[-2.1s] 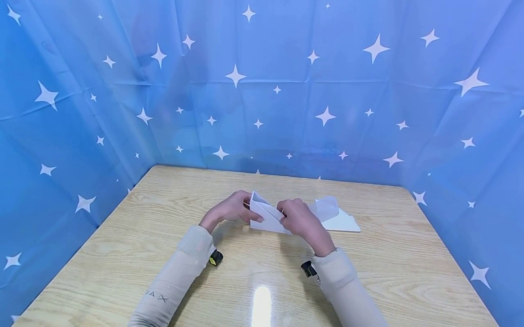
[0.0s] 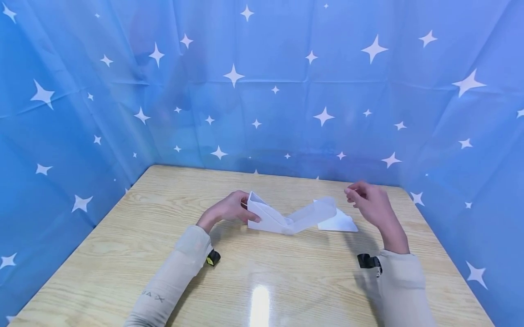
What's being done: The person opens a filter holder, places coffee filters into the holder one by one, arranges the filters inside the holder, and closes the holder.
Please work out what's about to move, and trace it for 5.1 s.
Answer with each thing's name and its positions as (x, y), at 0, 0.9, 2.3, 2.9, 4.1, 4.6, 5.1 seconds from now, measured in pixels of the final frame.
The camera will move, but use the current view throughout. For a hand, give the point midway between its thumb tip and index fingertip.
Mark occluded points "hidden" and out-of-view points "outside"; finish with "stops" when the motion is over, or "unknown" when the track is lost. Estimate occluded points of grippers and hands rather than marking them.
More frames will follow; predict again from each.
white fan-shaped paper coffee filter: (337, 221) (337, 221) (338, 220) (340, 218) (341, 211) (342, 203) (343, 192)
right hand: (352, 190) (352, 211) (355, 222) (357, 220) (361, 215) (363, 206) (366, 196)

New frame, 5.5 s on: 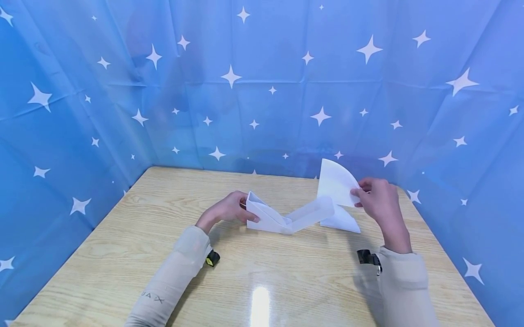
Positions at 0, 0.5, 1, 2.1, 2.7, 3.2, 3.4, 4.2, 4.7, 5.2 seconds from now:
white fan-shaped paper coffee filter: (336, 184) (330, 180) (326, 176) (295, 187) (282, 194) (277, 197) (274, 198) (270, 203) stops
right hand: (360, 189) (355, 184) (351, 181) (318, 188) (304, 196) (298, 199) (296, 200) (291, 205) stops

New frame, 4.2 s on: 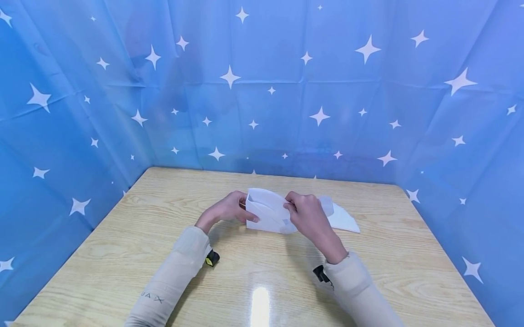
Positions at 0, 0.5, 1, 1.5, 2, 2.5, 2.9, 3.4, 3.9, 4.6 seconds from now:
white fan-shaped paper coffee filter: (269, 203) (268, 203) (267, 203) (267, 204) (265, 206) (264, 207) (264, 208) (264, 211) (263, 214) (263, 215)
right hand: (291, 205) (290, 206) (290, 208) (290, 206) (289, 208) (288, 208) (287, 211) (286, 214) (285, 215) (285, 218)

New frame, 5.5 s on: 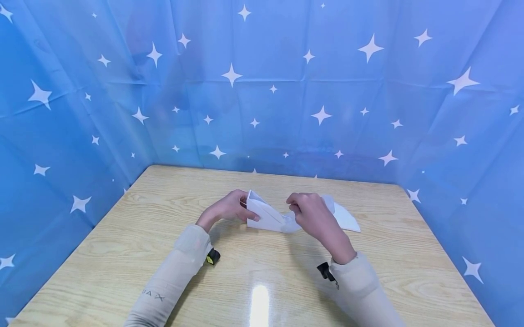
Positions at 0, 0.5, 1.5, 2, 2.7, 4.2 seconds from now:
right hand: (295, 206) (315, 195) (347, 184) (351, 191) (356, 205) (358, 220)

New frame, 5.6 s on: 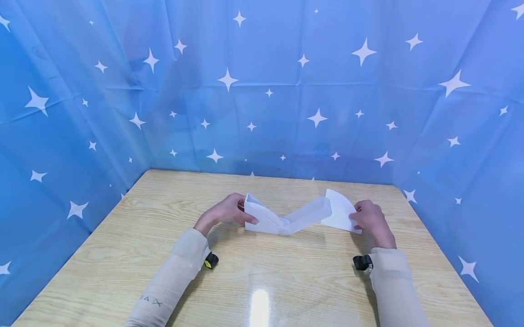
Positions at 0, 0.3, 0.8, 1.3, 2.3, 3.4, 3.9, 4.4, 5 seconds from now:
white fan-shaped paper coffee filter: (340, 211) (339, 207) (341, 201) (342, 195) (340, 189) (332, 178) (316, 179) (299, 186) (284, 190)
right hand: (359, 217) (358, 212) (360, 206) (362, 199) (362, 192) (356, 182) (340, 184) (322, 189) (306, 192)

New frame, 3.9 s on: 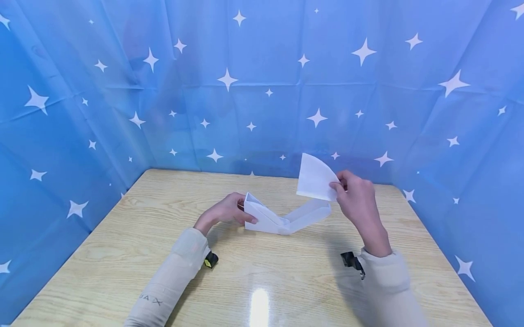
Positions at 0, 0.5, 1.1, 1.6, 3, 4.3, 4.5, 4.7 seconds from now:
white fan-shaped paper coffee filter: (315, 179) (299, 186) (284, 189) (276, 193) (266, 202) (263, 206) stops
right hand: (339, 184) (321, 188) (305, 192) (297, 195) (286, 204) stops

